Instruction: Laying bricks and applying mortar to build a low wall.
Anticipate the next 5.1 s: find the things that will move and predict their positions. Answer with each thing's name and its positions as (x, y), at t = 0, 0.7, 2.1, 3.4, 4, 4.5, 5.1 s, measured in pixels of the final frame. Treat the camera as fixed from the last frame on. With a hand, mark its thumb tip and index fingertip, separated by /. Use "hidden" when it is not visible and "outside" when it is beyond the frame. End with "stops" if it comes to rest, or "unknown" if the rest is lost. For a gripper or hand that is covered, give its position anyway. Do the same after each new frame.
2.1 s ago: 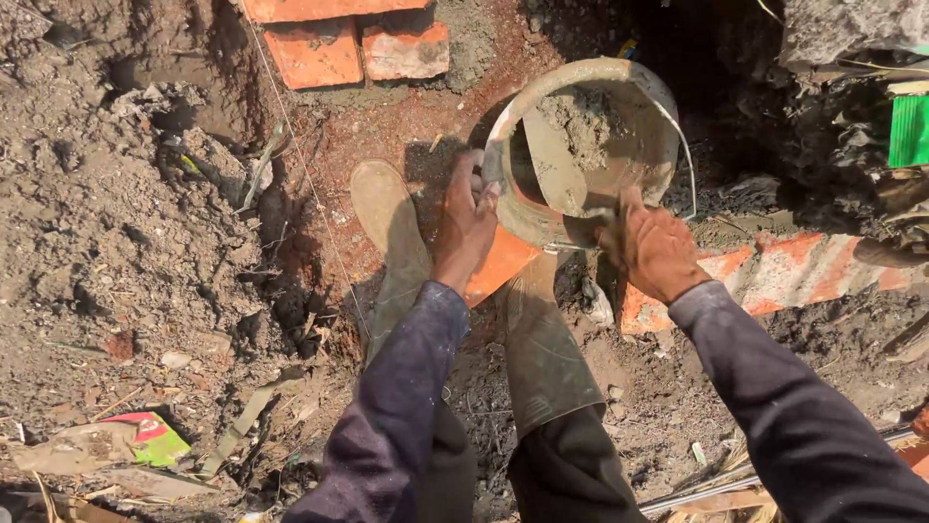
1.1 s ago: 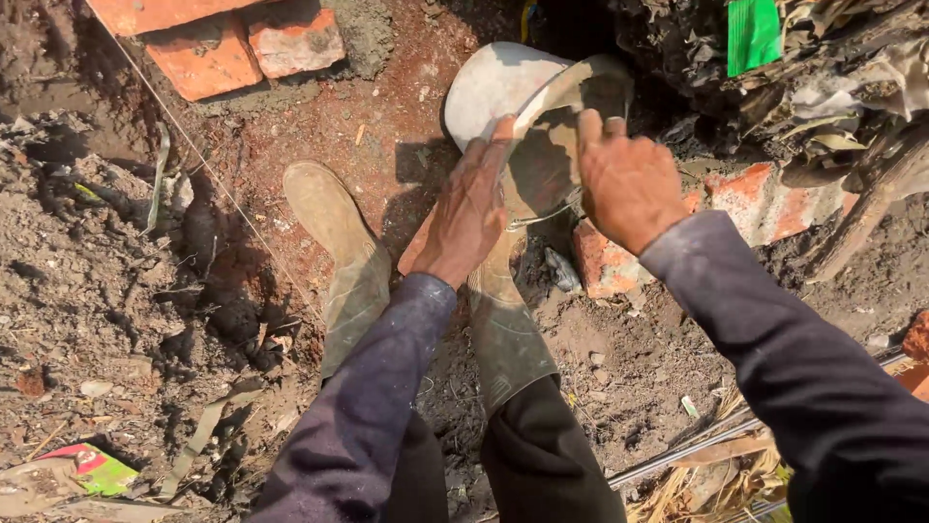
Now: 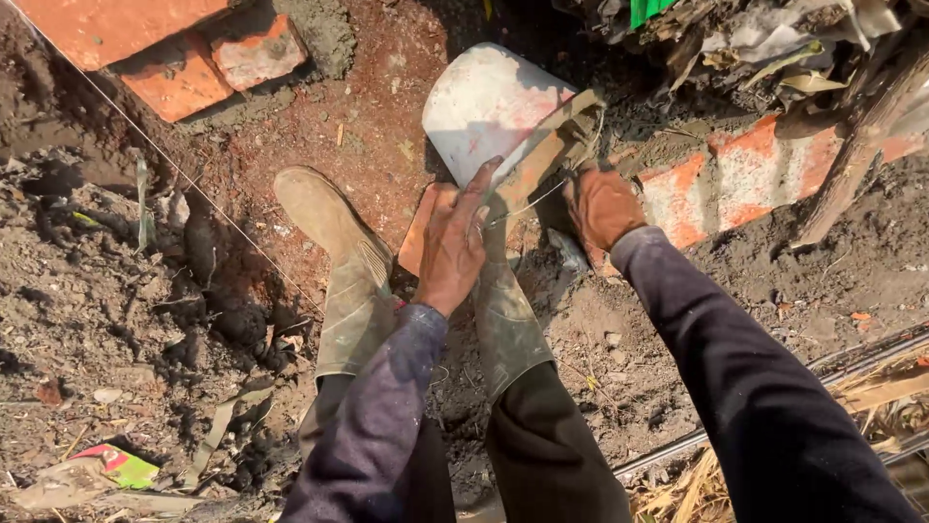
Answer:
white mortar bucket: (508, 125) (462, 142) (266, 149) (473, 125) (477, 140) (483, 125) (483, 125)
wooden-handled trowel: (569, 154) (488, 203) (260, 130) (512, 117) (472, 199) (228, 114) (207, 144)
left hand: (474, 233)/(490, 175) (409, 185)/(397, 144) (212, 305)/(224, 278) (419, 201)/(404, 180) (421, 237)/(411, 204) (331, 342)/(339, 311) (311, 327)/(299, 302)
right hand: (579, 205)/(591, 203) (528, 256)/(533, 236) (283, 179)/(291, 197) (555, 171)/(571, 177) (514, 262)/(507, 222) (306, 211)/(323, 189) (242, 192)/(257, 174)

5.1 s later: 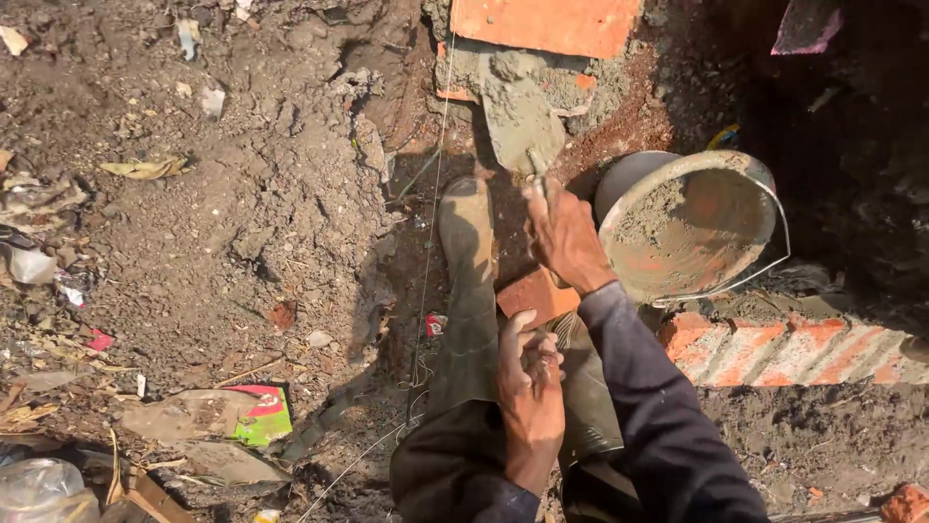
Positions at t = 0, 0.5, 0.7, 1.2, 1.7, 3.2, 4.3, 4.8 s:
wooden-handled trowel: (524, 131) (545, 140) (485, 116) (573, 143) (550, 217) (698, 319) (657, 275) (691, 284)
red clay brick: (537, 296) (537, 296) (537, 296) (537, 296) (537, 296) (547, 97) (537, 90) (535, 94)
left hand: (549, 342)/(532, 310) (556, 329)/(534, 288) (548, 321)/(528, 288) (548, 316)/(529, 278) (529, 321)/(512, 282) (544, 108)/(620, 64) (533, 112)/(602, 60) (542, 137)/(608, 88)
right hand: (535, 188)/(543, 177) (547, 196)/(528, 222) (501, 177)/(495, 200) (570, 198)/(548, 217) (567, 282)/(554, 291) (676, 374)/(647, 387) (639, 345)/(616, 358) (649, 348)/(638, 353)

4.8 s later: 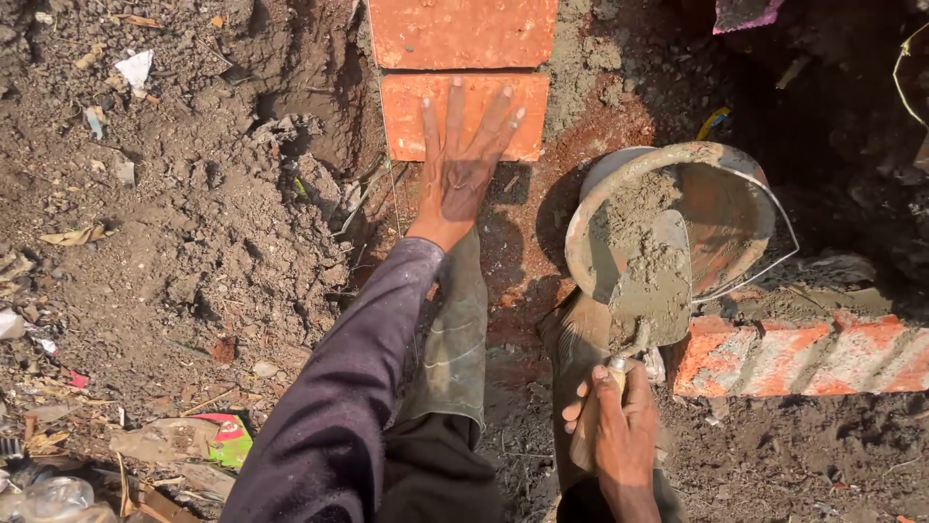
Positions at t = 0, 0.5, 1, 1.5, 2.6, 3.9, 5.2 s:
white mortar bucket: (671, 221) (671, 221) (671, 221) (677, 225) (650, 241) stops
wooden-handled trowel: (650, 295) (707, 274) (642, 244) (683, 219) (670, 247) (504, 70) (553, 146)
left hand: (474, 158)/(522, 102) (461, 164)/(526, 103) (477, 174)/(521, 107) (568, 273)/(575, 220) (461, 173)/(442, 155) (446, 138)/(441, 130) (495, 89)/(479, 125)
right hand: (605, 368)/(600, 373) (680, 349)/(693, 342) (681, 331)/(676, 332) (687, 302)/(689, 303) (716, 354)/(699, 316) (554, 149)/(576, 130) (493, 263)/(527, 230)

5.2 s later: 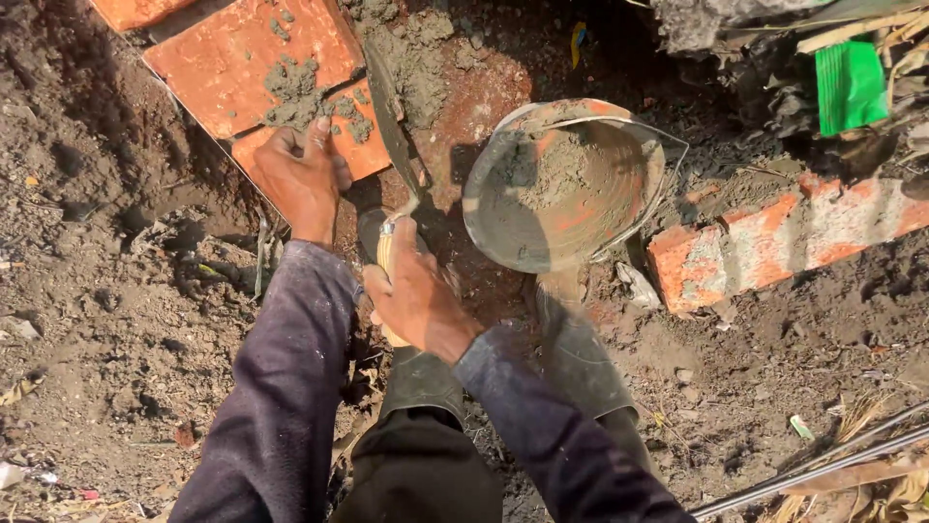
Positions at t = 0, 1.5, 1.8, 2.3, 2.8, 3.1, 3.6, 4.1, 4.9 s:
white mortar bucket: (563, 185) (445, 384) (468, 378) (513, 385) (507, 395) (464, 407) (472, 407) (495, 333) (503, 321)
wooden-handled trowel: (392, 142) (536, 376) (461, 483) (542, 387) (552, 350) (557, 340) (520, 441) (477, 385) (193, 281)
left hand: (321, 111)/(323, 149) outside outside/(399, 500) (500, 511)/(455, 491) (485, 516)/(445, 493) outside outside/(412, 504) (484, 437)/(469, 410) (476, 401)/(461, 378)
right hand: (378, 272)/(406, 229) (589, 425)/(568, 368) (539, 517)/(526, 505) (601, 446)/(583, 398) (657, 397)/(643, 375) (618, 365)/(637, 373) (580, 496)/(562, 423) (555, 472)/(539, 408) (278, 357)/(287, 341)

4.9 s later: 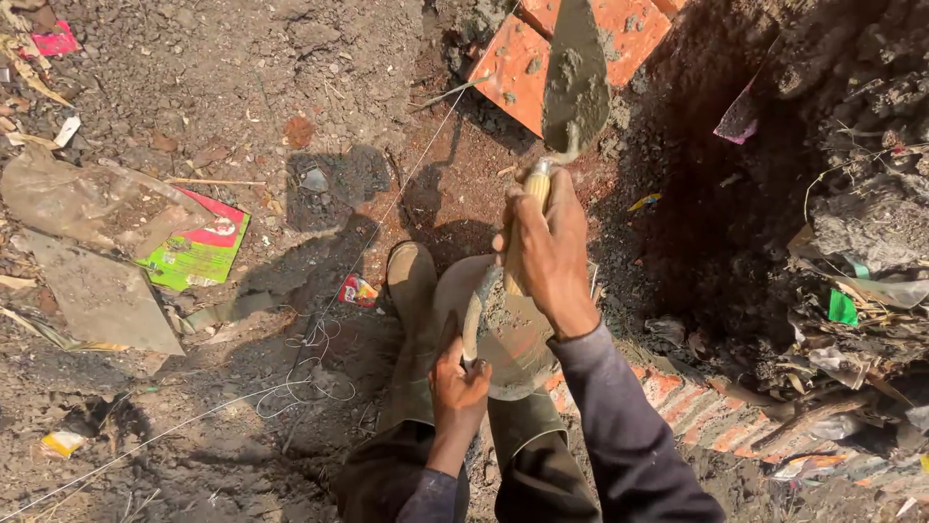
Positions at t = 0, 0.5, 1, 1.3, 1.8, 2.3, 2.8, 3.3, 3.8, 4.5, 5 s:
white mortar bucket: (496, 323) (470, 308) (466, 305) (498, 289) (531, 243) (518, 239) (538, 250) (557, 272) (560, 285) (514, 239) (513, 215)
wooden-handled trowel: (573, 94) (477, 57) (479, 84) (583, 222) (608, 87) (590, 87) (575, 259) (554, 274) (505, 296) (612, 289) (627, 122)
left hand: (485, 362)/(474, 337) (474, 354)/(460, 329) (467, 343)/(454, 317) (476, 334)/(459, 305) (504, 297)/(489, 270) (496, 290)/(479, 265) (502, 304)/(489, 263) (528, 317)/(537, 276) (528, 318)/(539, 285) (479, 274)/(479, 244) (487, 247)/(480, 222)
right hand: (523, 195)/(519, 191) (460, 69)/(448, 76) (459, 128)/(454, 135) (581, 298)/(583, 296) (591, 171)/(607, 153) (608, 161)/(622, 147) (614, 330)/(617, 302) (562, 338)/(559, 311) (536, 324)/(514, 318) (615, 361)/(592, 333) (571, 147)/(592, 146)

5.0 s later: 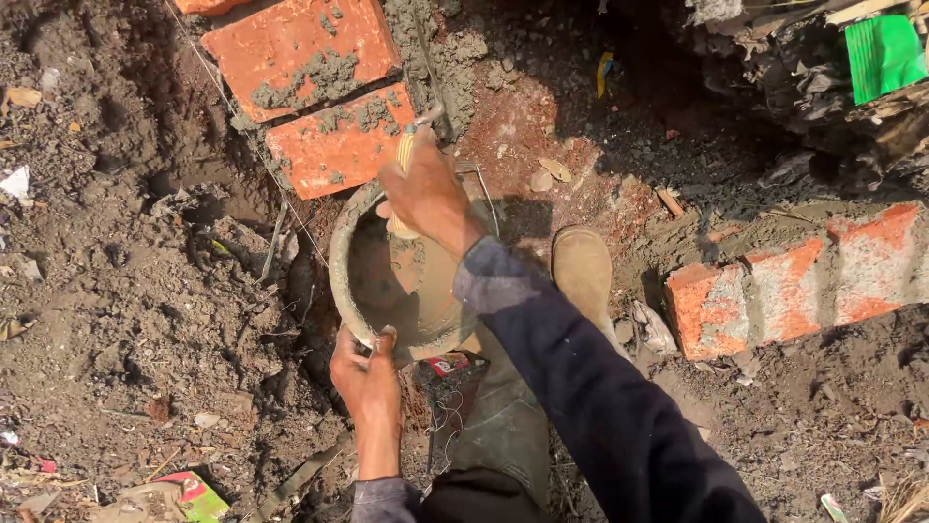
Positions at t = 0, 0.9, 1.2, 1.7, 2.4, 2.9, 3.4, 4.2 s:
white mortar bucket: (401, 276) (408, 261) (395, 258) (401, 262) (421, 286) (409, 283) (407, 310) (426, 362)
wooden-handled trowel: (425, 84) (466, 92) (440, 132) (446, 161) (478, 158) (524, 198) (480, 282) (472, 327)
left hand: (390, 331)/(373, 312) (389, 319)/(368, 306) (387, 315)/(368, 307) (386, 320)/(365, 307) (399, 337)/(373, 314) (400, 335)/(369, 318) (423, 360)/(402, 340) (413, 422)/(414, 405)
right hand: (392, 173)/(429, 133) (455, 179)/(459, 154) (416, 226)/(431, 206) (448, 275)/(454, 274) (496, 227)/(495, 207) (540, 275)/(547, 242) (519, 304)/(510, 287) (555, 350)/(530, 321)

